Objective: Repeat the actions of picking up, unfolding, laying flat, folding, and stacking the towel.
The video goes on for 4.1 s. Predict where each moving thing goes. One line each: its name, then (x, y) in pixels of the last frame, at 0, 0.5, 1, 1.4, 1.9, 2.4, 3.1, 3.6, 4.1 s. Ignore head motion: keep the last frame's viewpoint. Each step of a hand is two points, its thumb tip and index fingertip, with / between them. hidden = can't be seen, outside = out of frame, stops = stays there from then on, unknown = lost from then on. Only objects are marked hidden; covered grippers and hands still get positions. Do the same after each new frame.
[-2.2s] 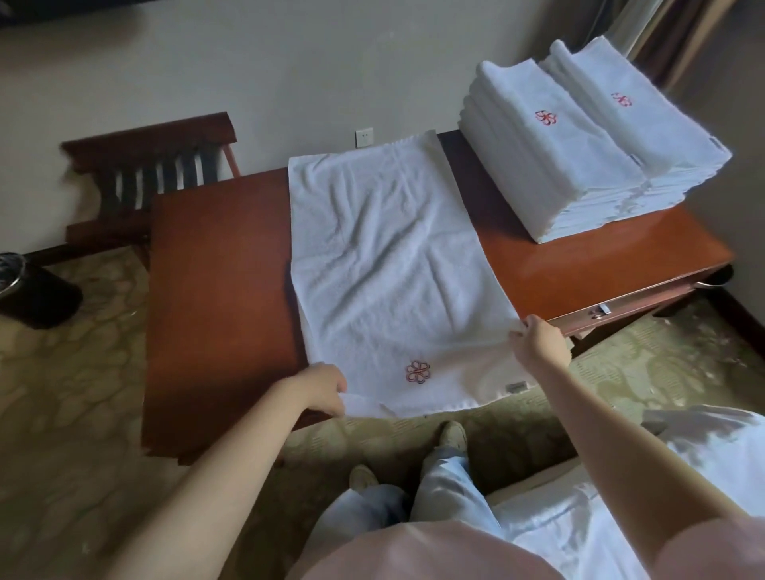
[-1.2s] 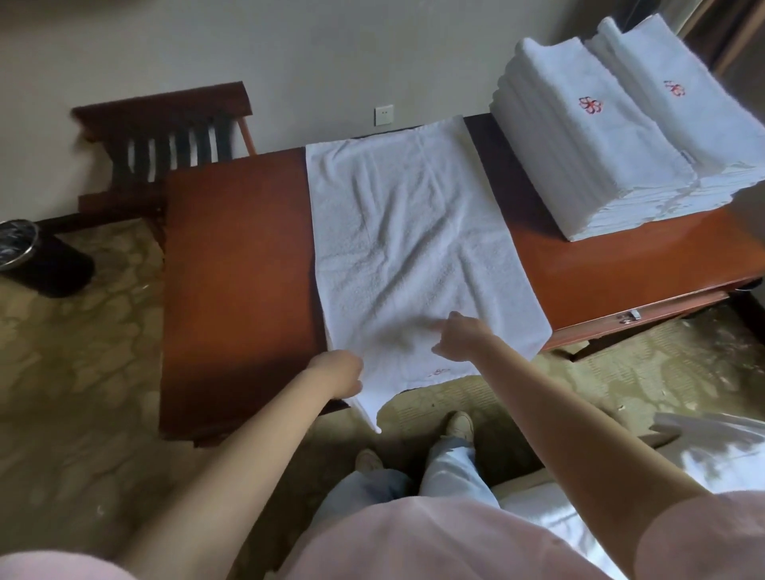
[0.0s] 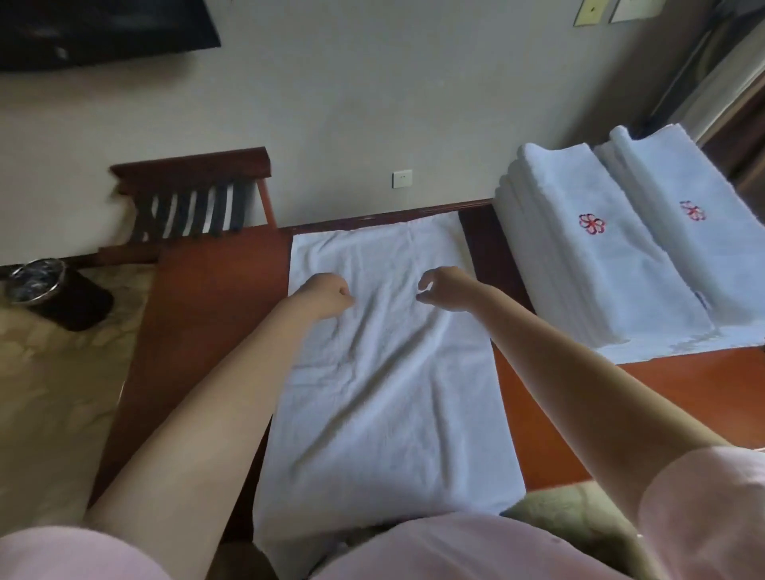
white towel with red flower emblem: (388, 365) (388, 365) (391, 347) (389, 348) (372, 317) (373, 321) (380, 381) (378, 384) (376, 370)
left hand: (344, 299)/(339, 305) (339, 250)/(338, 258) (324, 233)/(318, 228) (316, 242)/(314, 243) (275, 183)/(279, 180) (276, 190)/(281, 193) (288, 315)/(296, 318) (299, 325)/(303, 327) (354, 304)/(344, 283)
right hand: (419, 292)/(422, 286) (419, 243)/(421, 239) (428, 220)/(423, 213) (438, 221)/(429, 220) (426, 176)/(426, 175) (432, 177)/(429, 177) (447, 299)/(446, 300) (456, 312)/(449, 309) (386, 300)/(381, 280)

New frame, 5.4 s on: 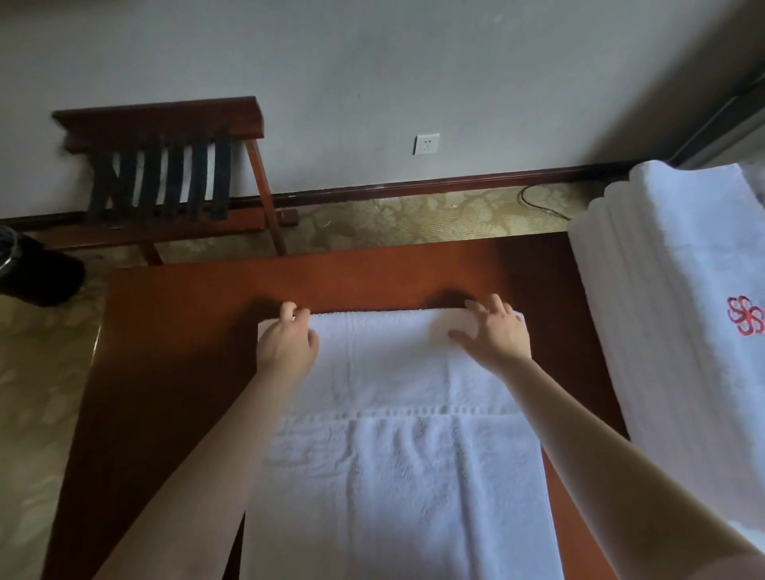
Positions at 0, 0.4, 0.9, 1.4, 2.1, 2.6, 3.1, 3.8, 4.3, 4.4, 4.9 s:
white towel with red flower emblem: (397, 454) (398, 455) (397, 463) (394, 494) (391, 426) (393, 443) (394, 480) (390, 471) stops
left hand: (305, 331)/(302, 321) (269, 327)/(277, 324) (234, 297)/(244, 290) (249, 404)/(253, 395) (251, 277)/(256, 271) (257, 300)/(257, 299) (263, 412)/(258, 413) (321, 398)/(327, 392) (356, 378)/(352, 349) stops
right hand: (454, 331)/(469, 304) (499, 319)/(499, 318) (518, 273)/(522, 269) (517, 410)/(513, 400) (509, 266)/(507, 262) (508, 305)/(507, 299) (506, 414)/(506, 409) (439, 405)/(433, 382) (390, 384)/(389, 352) (398, 378)/(398, 347) (432, 376)/(435, 339)

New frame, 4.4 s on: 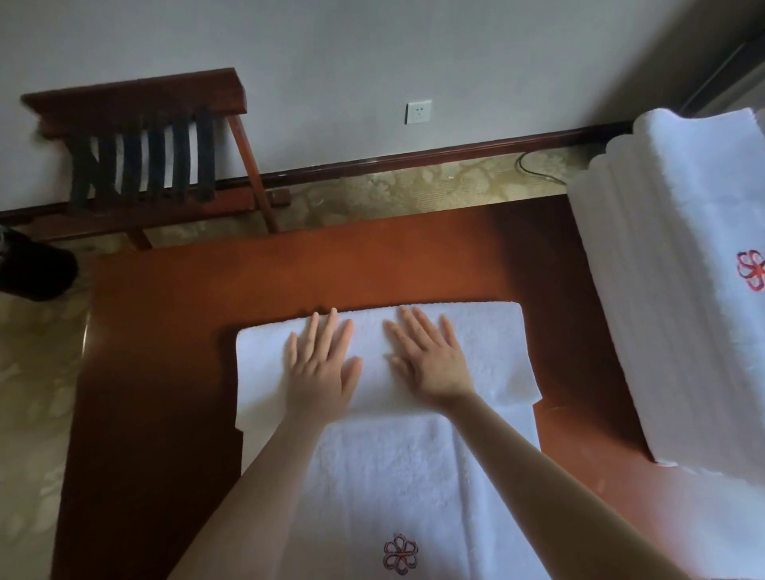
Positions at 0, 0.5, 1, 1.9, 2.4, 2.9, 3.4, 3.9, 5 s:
white towel with red flower emblem: (392, 445) (392, 445) (392, 445) (396, 452) (397, 462) (398, 472) (396, 482) (395, 470) (395, 468)
left hand: (354, 357)/(345, 325) (353, 360)/(344, 330) (309, 353)/(285, 319) (275, 406)/(287, 421) (269, 416)/(272, 414) (278, 443)/(286, 462) (314, 414)/(312, 428) (328, 444)/(324, 413) (307, 381)/(299, 360)
right hand: (395, 353)/(395, 323) (431, 350)/(432, 312) (397, 368)/(399, 331) (493, 393)/(490, 406) (501, 397)/(502, 391) (502, 422)/(495, 437) (459, 407)/(461, 412) (471, 419)/(465, 401) (447, 369)/(450, 336)

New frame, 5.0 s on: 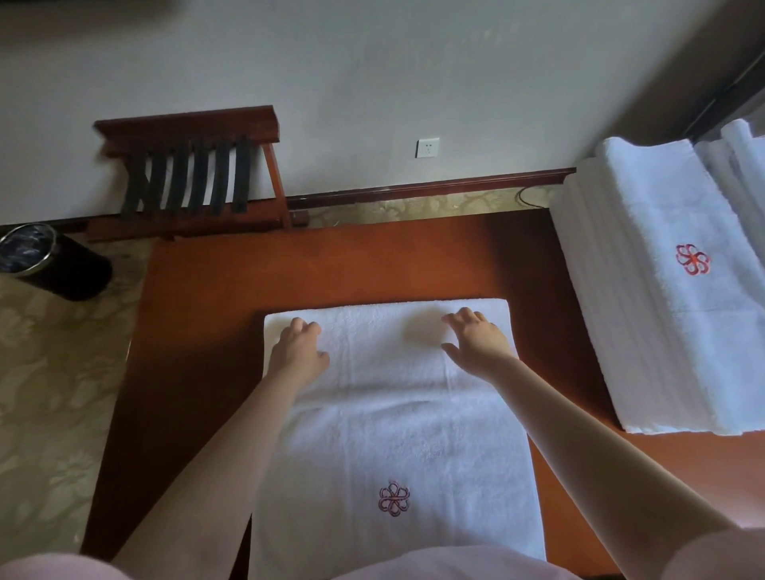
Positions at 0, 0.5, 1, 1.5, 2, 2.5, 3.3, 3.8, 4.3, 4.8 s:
white towel with red flower emblem: (394, 425) (392, 422) (388, 374) (388, 344) (388, 351) (389, 368) (389, 351) (389, 351) (387, 351) (386, 358)
left hand: (322, 348)/(316, 332) (328, 409)/(326, 385) (289, 268)/(285, 271) (300, 251)/(295, 237) (306, 303)/(309, 296) (285, 320)/(293, 315) (348, 270)/(337, 251) (344, 262)/(332, 249) (316, 255)/(311, 246) (281, 246)/(289, 236)
right hand: (442, 342)/(445, 316) (448, 392)/(443, 350) (463, 243)/(463, 244) (444, 238)/(445, 221) (461, 288)/(461, 284) (471, 306)/(470, 300) (383, 273)/(382, 248) (445, 248)/(448, 226) (434, 246)/(442, 228) (461, 231)/(462, 228)

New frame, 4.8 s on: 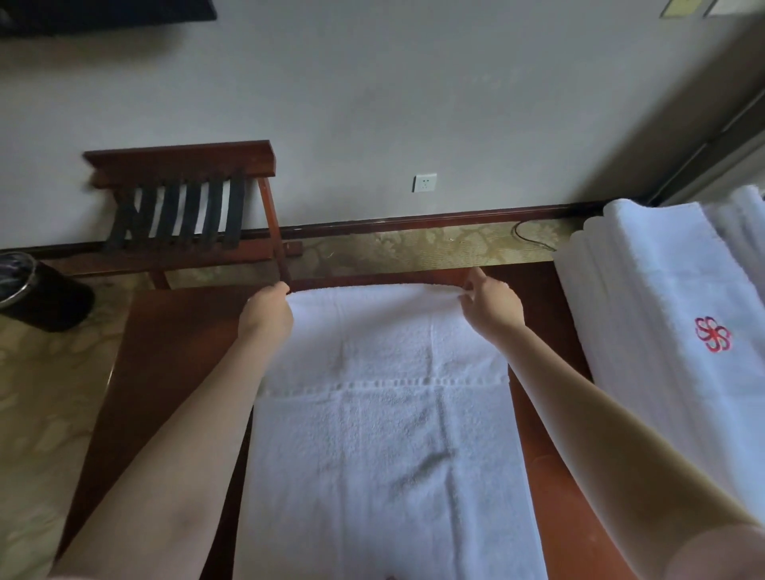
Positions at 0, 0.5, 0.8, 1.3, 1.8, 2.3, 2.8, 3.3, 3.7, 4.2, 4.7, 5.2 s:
white towel with red flower emblem: (385, 431) (390, 543) (394, 565) (391, 536) (389, 529) (389, 529) (389, 529) (390, 529) (393, 551) (390, 512) (391, 535) (388, 531)
left hand: (273, 303)/(282, 291) (247, 391)/(254, 380) (247, 509)/(248, 508) (284, 533)/(283, 526) (355, 485)/(353, 447) (330, 441)/(303, 402) (345, 576)/(339, 557) (267, 556)/(279, 536) (255, 429)/(261, 418) (256, 360)/(263, 357) (261, 474)/(262, 469) (257, 532)/(262, 531)
right hand: (466, 291)/(467, 287) (509, 395)/(511, 386) (513, 501)/(517, 494) (501, 549)/(485, 517) (402, 492)/(403, 448) (463, 440)/(478, 402) (433, 559)/(439, 530) (501, 547)/(495, 525) (514, 427)/(511, 420) (508, 356)/(501, 354) (497, 480)/(497, 474) (512, 525)/(499, 509)

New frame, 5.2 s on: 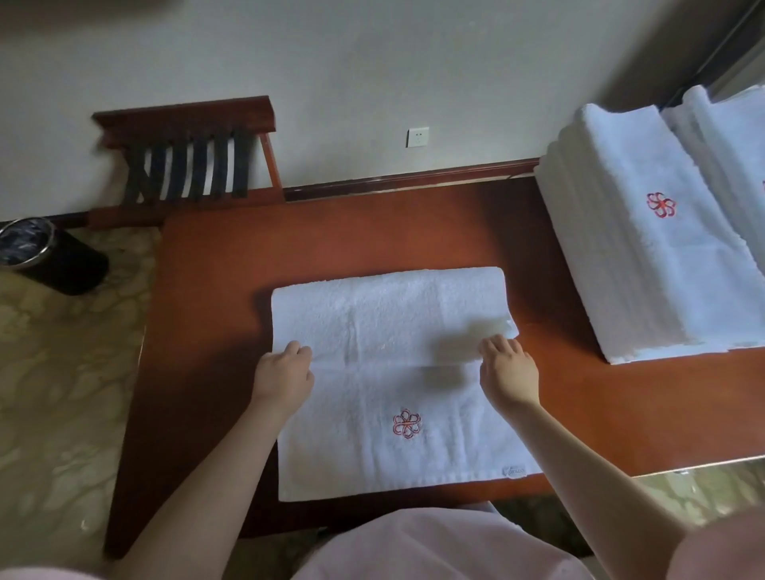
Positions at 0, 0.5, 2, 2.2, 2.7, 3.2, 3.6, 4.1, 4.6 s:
white towel with red flower emblem: (398, 380) (401, 379) (392, 365) (392, 365) (392, 365) (391, 343) (389, 315) (389, 320) (386, 310)
left hand: (292, 384)/(296, 378) (296, 384)/(302, 381) (356, 307)/(343, 281) (369, 349)/(363, 335) (363, 472)/(349, 436) (350, 384)/(352, 375) (344, 316)/(346, 291) (320, 278)/(322, 283) (315, 270)/(316, 268)
right hand: (498, 368)/(488, 359) (505, 374)/(491, 360) (422, 304)/(430, 275) (419, 334)/(424, 315) (423, 489)/(427, 445) (439, 379)/(429, 370) (439, 297)/(416, 276) (421, 296)/(417, 271) (425, 262)/(429, 261)

